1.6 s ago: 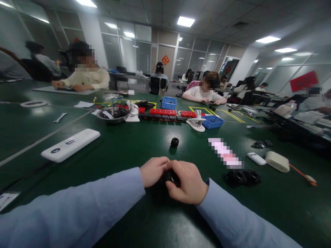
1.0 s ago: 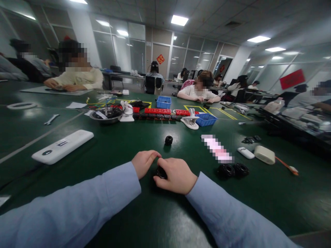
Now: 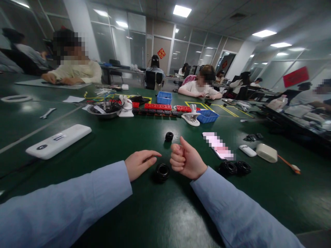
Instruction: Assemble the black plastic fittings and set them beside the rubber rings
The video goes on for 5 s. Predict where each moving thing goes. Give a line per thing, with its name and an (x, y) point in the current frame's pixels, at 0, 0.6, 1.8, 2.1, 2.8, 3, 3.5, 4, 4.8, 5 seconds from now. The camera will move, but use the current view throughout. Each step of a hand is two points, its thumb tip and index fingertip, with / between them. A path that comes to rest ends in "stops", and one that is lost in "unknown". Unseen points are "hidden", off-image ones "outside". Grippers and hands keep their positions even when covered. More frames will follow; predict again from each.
black round plastic fitting: (162, 172) (159, 172) (156, 169) (163, 166) (162, 165) (162, 168) (163, 172) (159, 173) (164, 167) (164, 167)
left hand: (156, 158)/(161, 156) (163, 183)/(161, 170) (162, 181)/(161, 168) (168, 177)/(159, 167) (166, 176)/(160, 168) (165, 176)/(163, 168) (161, 184)/(158, 174) (160, 185)/(159, 174) (165, 178)/(158, 170) (164, 179)/(158, 171)
right hand: (179, 135)/(178, 153) (153, 177)/(161, 169) (157, 165)/(156, 157) (159, 167)/(162, 159) (162, 167)/(162, 161) (166, 168)/(158, 163) (167, 178)/(154, 177) (166, 183)/(159, 194) (160, 170)/(163, 164) (161, 169)/(162, 164)

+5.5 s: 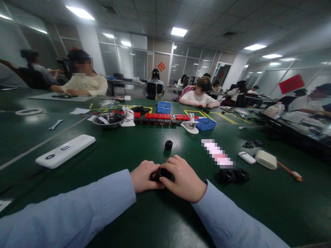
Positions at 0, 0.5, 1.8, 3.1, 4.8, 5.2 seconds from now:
right hand: (161, 179)/(159, 173) (164, 185)/(152, 185) (160, 178)/(163, 170) (163, 178)/(161, 169) (159, 176)/(159, 168) (164, 174)/(161, 166)

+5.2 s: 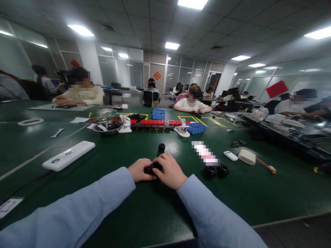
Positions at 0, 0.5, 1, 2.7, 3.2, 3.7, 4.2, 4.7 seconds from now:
right hand: (155, 169)/(153, 163) (156, 169)/(150, 164) (156, 168)/(147, 173) unknown

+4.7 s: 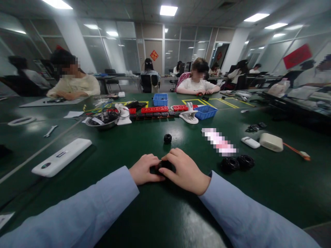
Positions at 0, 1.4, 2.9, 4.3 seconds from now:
right hand: (161, 170)/(162, 163) (161, 174)/(161, 165) (156, 182)/(172, 186) (158, 174)/(160, 164)

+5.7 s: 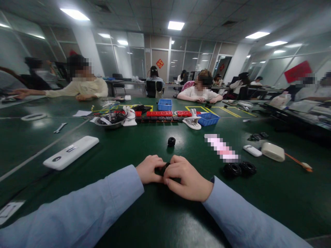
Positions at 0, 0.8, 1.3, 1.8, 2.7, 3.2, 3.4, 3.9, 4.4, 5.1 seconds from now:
right hand: (166, 180)/(167, 187) (173, 158)/(177, 169) (161, 224)/(144, 227) (175, 168)/(171, 163) (167, 171)/(166, 166) (170, 175)/(162, 170) (168, 176)/(160, 171) (163, 182)/(161, 181) (163, 178)/(174, 186) (167, 162)/(172, 162)

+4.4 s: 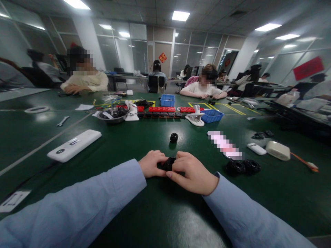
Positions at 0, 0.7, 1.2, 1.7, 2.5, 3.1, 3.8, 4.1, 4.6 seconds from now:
right hand: (166, 173)/(177, 181) (171, 157)/(175, 157) (168, 168)/(168, 158) (168, 168)/(168, 160) (170, 174)/(159, 168) (168, 174)/(176, 184) (171, 159)/(181, 169) (172, 156)/(175, 156) (168, 165)/(169, 156)

